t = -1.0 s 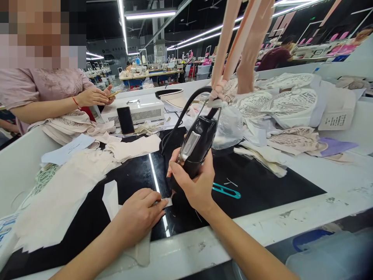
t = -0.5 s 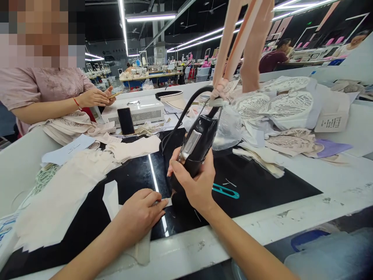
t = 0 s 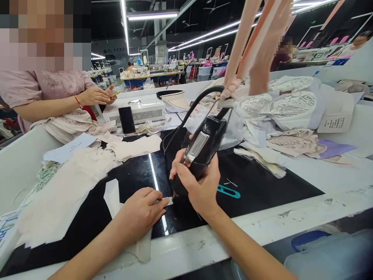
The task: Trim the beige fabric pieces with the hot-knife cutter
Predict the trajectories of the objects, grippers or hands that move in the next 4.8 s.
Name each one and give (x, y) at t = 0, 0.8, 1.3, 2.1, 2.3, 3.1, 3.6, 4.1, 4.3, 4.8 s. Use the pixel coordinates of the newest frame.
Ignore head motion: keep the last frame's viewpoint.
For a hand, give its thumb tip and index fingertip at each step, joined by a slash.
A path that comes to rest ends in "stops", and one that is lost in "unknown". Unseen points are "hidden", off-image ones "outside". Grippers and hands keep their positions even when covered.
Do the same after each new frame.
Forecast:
black hot-knife cutter: (201, 151) (195, 150) (196, 151) (187, 150) (183, 150) (192, 150) (188, 156) (195, 155) (196, 158) (199, 165)
left hand: (164, 207)/(168, 200) (158, 205)/(164, 202) (151, 210)/(160, 208) (155, 209)/(161, 211) (155, 209)/(161, 210) (153, 211)/(160, 212) (153, 212)/(161, 211) (152, 213)/(162, 209) (139, 216)/(157, 203) (135, 223)/(152, 216)
right hand: (173, 161)/(186, 154) (169, 161)/(183, 152) (168, 162)/(183, 154) (164, 159)/(177, 152) (160, 162)/(172, 154) (168, 160)/(180, 151) (165, 168)/(177, 154) (169, 168)/(181, 158) (167, 171)/(181, 160) (165, 178)/(184, 159)

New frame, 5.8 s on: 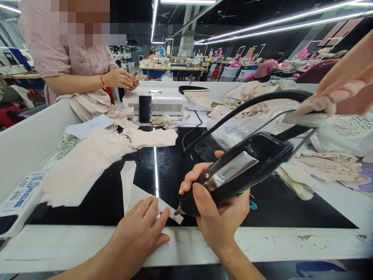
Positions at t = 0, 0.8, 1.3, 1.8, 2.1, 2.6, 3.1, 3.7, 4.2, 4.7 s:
black hot-knife cutter: (235, 171) (209, 156) (204, 158) (209, 161) (201, 152) (206, 153) (200, 149) (229, 143) (255, 168) (252, 170)
beige fabric piece: (143, 202) (144, 201) (144, 200) (146, 201) (146, 199) (146, 199) (148, 200) (152, 197) (151, 199) (149, 198)
left hand: (170, 233)/(167, 208) (167, 238)/(166, 210) (159, 227)/(161, 207) (163, 242)/(161, 211) (165, 241)/(162, 211) (164, 242)/(162, 211) (142, 214)/(157, 204) (161, 211)/(159, 204) (174, 219)/(182, 224) (174, 210)/(181, 210)
right hand: (188, 178)/(216, 161) (174, 165)/(195, 155) (168, 167)/(191, 154) (170, 168)/(195, 149) (166, 161)/(189, 142) (170, 160)/(192, 142) (168, 159)/(186, 151) (191, 149)/(215, 140) (211, 169)/(234, 155) (205, 172)/(233, 156)

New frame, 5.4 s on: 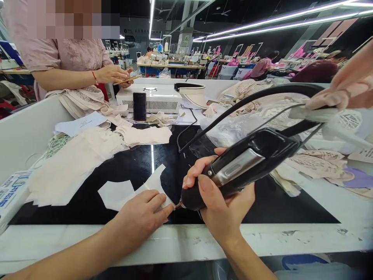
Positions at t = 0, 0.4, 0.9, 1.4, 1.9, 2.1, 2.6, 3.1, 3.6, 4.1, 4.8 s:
black hot-knife cutter: (240, 167) (240, 166) (241, 164) (229, 154) (226, 150) (220, 150) (229, 162) (231, 167) (225, 169) stops
beige fabric piece: (139, 196) (139, 196) (140, 195) (140, 194) (140, 194) (140, 194) (142, 215) (146, 223) (147, 220) (144, 219) (143, 219)
left hand: (165, 213)/(173, 205) (165, 213)/(173, 205) (164, 212)/(173, 205) (164, 212)/(173, 205) (163, 212)/(173, 206) (164, 213)/(173, 205) (176, 247)/(179, 222) (154, 204)/(162, 205) (155, 215)/(165, 205) (151, 223)/(164, 206) (153, 226)/(164, 208)
right hand: (197, 170)/(218, 154) (199, 170)/(217, 153) (198, 168)/(217, 152) (192, 156)/(212, 142) (189, 153)/(207, 140) (186, 150)/(206, 138) (189, 163)/(208, 150) (188, 170)/(212, 156) (185, 169)/(209, 166) (183, 170)/(208, 170) (183, 170)/(206, 170)

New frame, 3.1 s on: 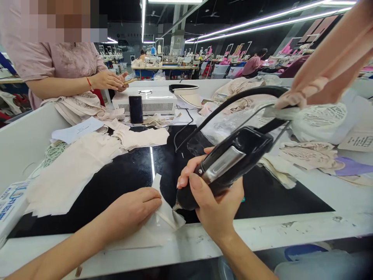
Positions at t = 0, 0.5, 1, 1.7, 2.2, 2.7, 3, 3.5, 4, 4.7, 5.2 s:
black hot-knife cutter: (226, 165) (225, 167) (224, 167) (225, 167) (219, 159) (211, 155) (202, 152) (194, 147) (194, 148) (185, 141) (213, 142)
beige fabric piece: (149, 226) (149, 223) (146, 222) (145, 223) (146, 221) (148, 222) (148, 222) (149, 222) (144, 222) (145, 220) (140, 222)
left hand: (156, 206)/(163, 206) (157, 218)/(166, 206) (153, 226)/(165, 208) (155, 229)/(166, 209) (157, 229)/(166, 209) (160, 227)/(168, 209) (162, 229)/(168, 209) (163, 225)/(168, 208) (149, 194)/(159, 196) (148, 195)/(158, 195) (147, 192)/(153, 192)
right hand: (185, 170)/(208, 155) (183, 169)/(206, 165) (181, 170)/(205, 169) (181, 170)/(203, 169) (180, 162)/(201, 160) (176, 159)/(195, 154) (172, 155)/(188, 151) (167, 152)/(183, 150) (166, 152)/(184, 146) (162, 147)/(177, 142) (181, 148)/(201, 140)

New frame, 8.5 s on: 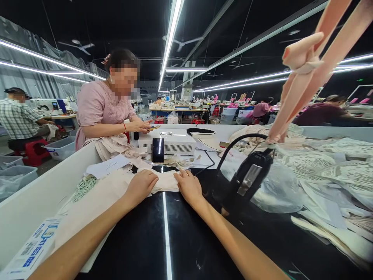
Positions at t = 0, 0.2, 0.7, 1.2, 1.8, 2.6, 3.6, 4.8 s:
black hot-knife cutter: (248, 180) (248, 180) (248, 180) (248, 180) (248, 180) (248, 180) (248, 180) (262, 208)
beige fabric piece: hidden hidden (97, 215) (97, 215) (102, 220) outside (167, 238) outside
left hand: (157, 179)/(158, 182) (162, 183)/(163, 176) (162, 188)/(161, 177) (124, 181)/(122, 176) (120, 187)/(117, 187) (152, 211)/(146, 205) (140, 213)/(137, 214) outside
right hand: (175, 183)/(175, 175) (175, 182)/(174, 175) (182, 183)/(172, 177) (173, 211)/(154, 207) (171, 237)/(154, 240) (157, 247)/(160, 259) (175, 213)/(169, 210) (246, 221)/(251, 194)

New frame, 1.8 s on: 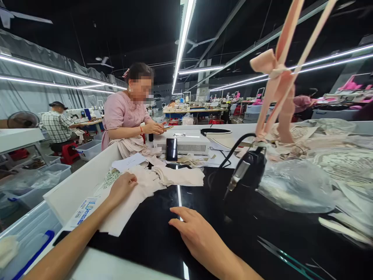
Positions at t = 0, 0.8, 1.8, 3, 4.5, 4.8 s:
black hot-knife cutter: (246, 176) (246, 176) (246, 176) (272, 190) (246, 185) (244, 185)
beige fabric piece: (128, 198) (162, 224) (178, 203) (171, 257) (168, 261) (168, 261)
left hand: (139, 181)/(136, 181) (167, 196)/(162, 194) (157, 199)/(155, 201) (214, 275)/(221, 271) outside/(216, 263) outside/(216, 264)
right hand: (185, 225)/(169, 226) (172, 222)/(174, 236) (187, 199)/(182, 199) (251, 205)/(260, 186) (218, 186)/(227, 175) (219, 186)/(227, 174)

